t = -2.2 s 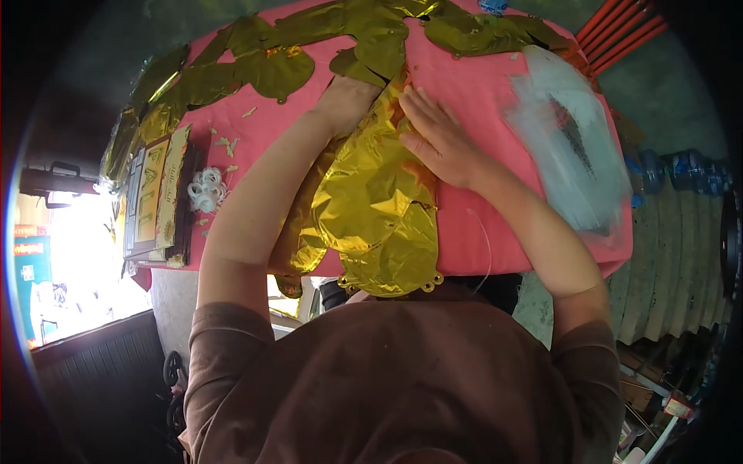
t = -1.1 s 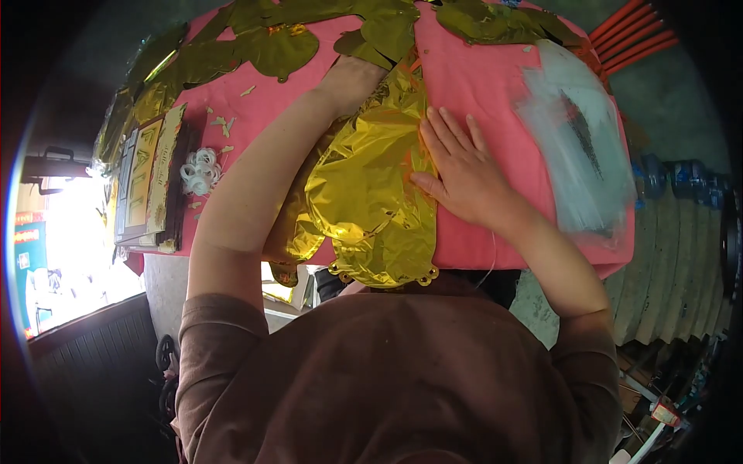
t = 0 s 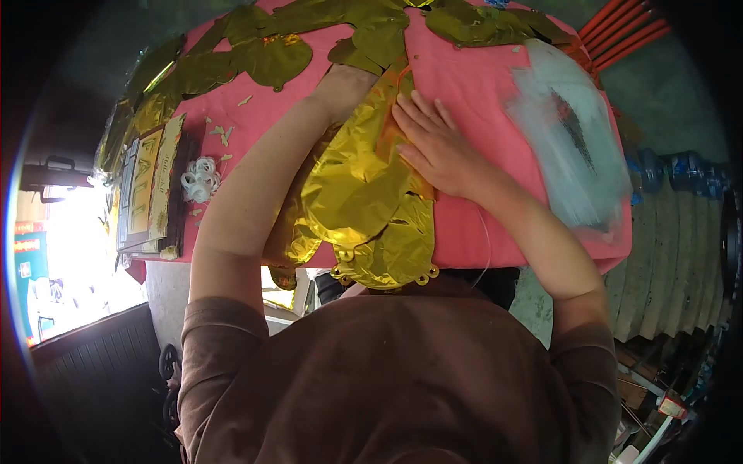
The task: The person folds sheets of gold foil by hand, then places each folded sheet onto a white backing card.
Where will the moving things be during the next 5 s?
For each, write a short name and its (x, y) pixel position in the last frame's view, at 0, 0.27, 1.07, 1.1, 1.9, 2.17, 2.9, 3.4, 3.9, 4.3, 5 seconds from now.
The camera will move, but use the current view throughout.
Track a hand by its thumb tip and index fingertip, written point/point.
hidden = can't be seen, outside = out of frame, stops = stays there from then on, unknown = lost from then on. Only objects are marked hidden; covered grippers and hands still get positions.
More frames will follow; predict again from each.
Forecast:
left hand: (370, 89)/(375, 78) (367, 85)/(376, 75) (367, 88)/(375, 83) (367, 88)/(374, 82) (360, 91)/(376, 83) (361, 93)/(374, 84) (370, 95)/(377, 83) (323, 26)/(329, 17) (406, 67)/(412, 52) (405, 68)/(413, 51) (402, 48)/(400, 26)
right hand: (403, 147)/(398, 104) (391, 156)/(393, 109) (408, 220)/(420, 145) (410, 224)/(424, 147) (403, 211)/(412, 147) (407, 216)/(411, 154) (380, 136)/(400, 90) (378, 138)/(402, 91) (381, 137)/(402, 92) (380, 140)/(394, 95) (377, 144)/(391, 93)

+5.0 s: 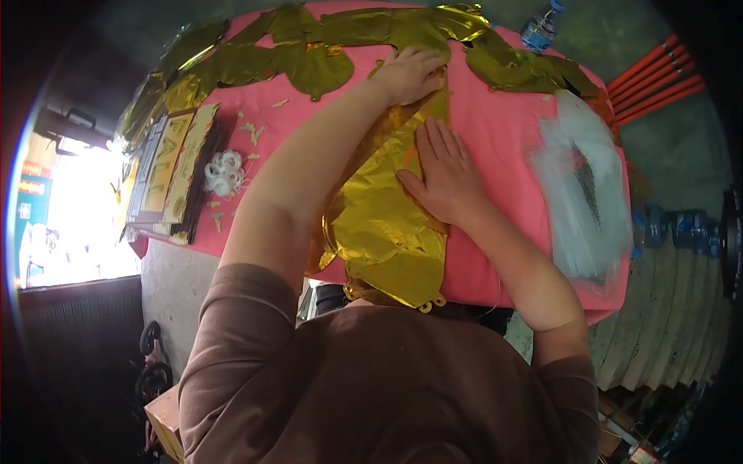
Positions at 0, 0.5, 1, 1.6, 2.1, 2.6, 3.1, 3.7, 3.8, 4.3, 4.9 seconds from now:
gold foil balloon sheet: (385, 197) (375, 195) (376, 196) (395, 189) (396, 194) (402, 196) (400, 199) stops
left hand: (440, 82)/(443, 59) (322, 154)/(303, 126) (293, 222)/(284, 208) (410, 258)/(411, 231) (379, 195)/(378, 151) (383, 205)/(391, 161) (388, 212)/(394, 161) (373, 201)/(380, 154) (363, 203)/(374, 161) (360, 228)/(376, 183) (350, 260)/(370, 208)
right hand: (403, 173)/(424, 125) (395, 182)/(423, 123) (394, 182)/(424, 123) (401, 179)/(423, 125) (419, 173)/(422, 125) (421, 171)/(421, 125) (418, 168)/(421, 126) (407, 166)/(421, 124) stops

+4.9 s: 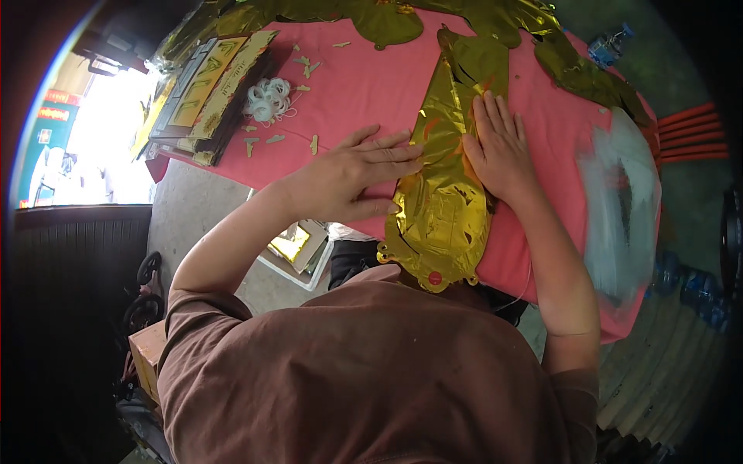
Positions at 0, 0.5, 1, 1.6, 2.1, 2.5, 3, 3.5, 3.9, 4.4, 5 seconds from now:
gold foil balloon sheet: (447, 165) (445, 174) (456, 176) (461, 169) (470, 96) (460, 102) (459, 104) (457, 105) (457, 103) (458, 102) (454, 97)
left hand: (387, 211)/(421, 161) (381, 233)/(424, 186) (406, 172)/(428, 165) (410, 147)/(428, 146) (430, 120)/(422, 125) (422, 122)/(418, 101) (439, 166)/(450, 119) (437, 166)/(450, 121) unknown
right hand: (467, 134)/(481, 97) (466, 152)/(478, 111) (485, 156)/(488, 113) (486, 196)/(478, 179) (499, 113)/(494, 132) (489, 112)/(490, 133) (491, 111)/(494, 125) (450, 83)/(441, 61) (470, 99)/(478, 102) (466, 106)/(473, 108) (473, 112)/(479, 98)

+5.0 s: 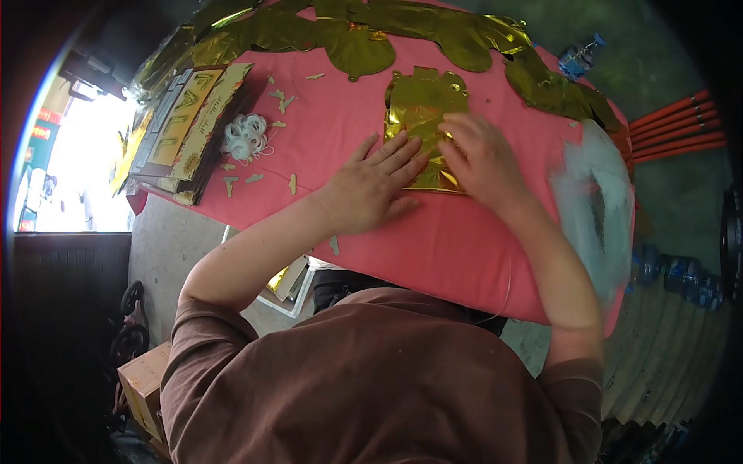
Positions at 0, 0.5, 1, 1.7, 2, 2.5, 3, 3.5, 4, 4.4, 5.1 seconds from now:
gold foil balloon sheet: (427, 130) (428, 129) (431, 129) (429, 133) (426, 135) (425, 135) (434, 140) (430, 137) (431, 135) (434, 139) (433, 166)
right hand: (445, 144)/(451, 129) (438, 179)/(454, 134) unknown

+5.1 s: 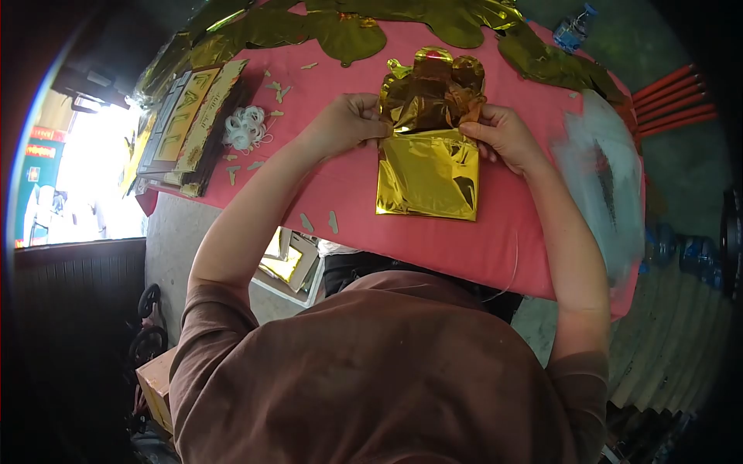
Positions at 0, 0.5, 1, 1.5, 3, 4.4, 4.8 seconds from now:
gold foil balloon sheet: (430, 139) (431, 163) (435, 176) (434, 177) (419, 177) (422, 183) (410, 234)
left hand: (395, 126)/(396, 125) (391, 131)/(390, 123) (390, 167)/(414, 155) (395, 191)/(415, 176) (368, 153)/(391, 125) (364, 174)/(399, 145) (368, 255)/(390, 210)
right hand: (460, 126)/(458, 125) (463, 135)/(459, 123) (474, 154)/(461, 134) (486, 139)/(482, 120) (432, 185)/(435, 135) (430, 192)/(438, 141) (414, 243)/(419, 186)

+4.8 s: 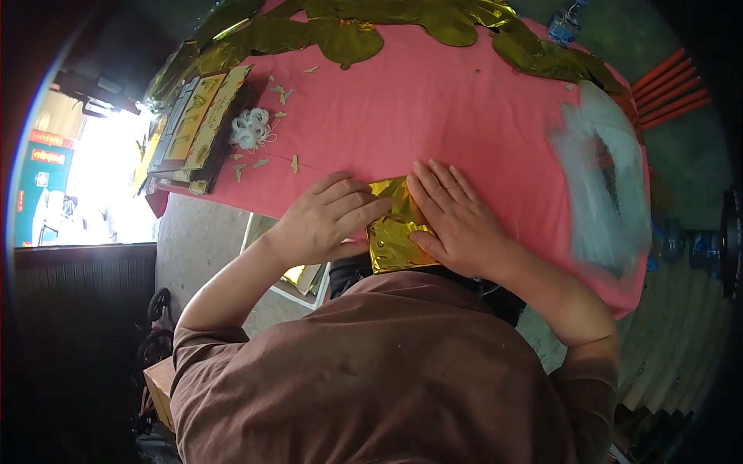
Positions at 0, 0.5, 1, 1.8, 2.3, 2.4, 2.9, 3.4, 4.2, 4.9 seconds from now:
gold foil balloon sheet: (409, 223) (416, 221) (412, 103) (420, 111) (418, 114) (417, 114) (415, 115) (414, 117) (423, 107) (432, 142)
printed backing card: (196, 122) (196, 122) (196, 122) (186, 119) (184, 118) (184, 117) (179, 117) (175, 115) (171, 52) (372, 159)
left hand: (367, 245)/(387, 199) (367, 217)/(376, 201) (379, 133)/(393, 130) (225, 113)/(219, 114) (229, 109)/(215, 113) (233, 108)/(219, 114) (229, 108)/(221, 109) (221, 95)/(217, 99) (156, 53)/(155, 60) (361, 120)/(347, 131)
right hand: (413, 233)/(416, 176) (447, 194)/(432, 156) (438, 134)/(427, 119) (446, 135)/(439, 123) (443, 137)/(437, 127) (443, 137)/(437, 127) (441, 138)/(435, 127) (441, 139)/(434, 131) (449, 134)/(443, 122) (456, 146)/(455, 148)

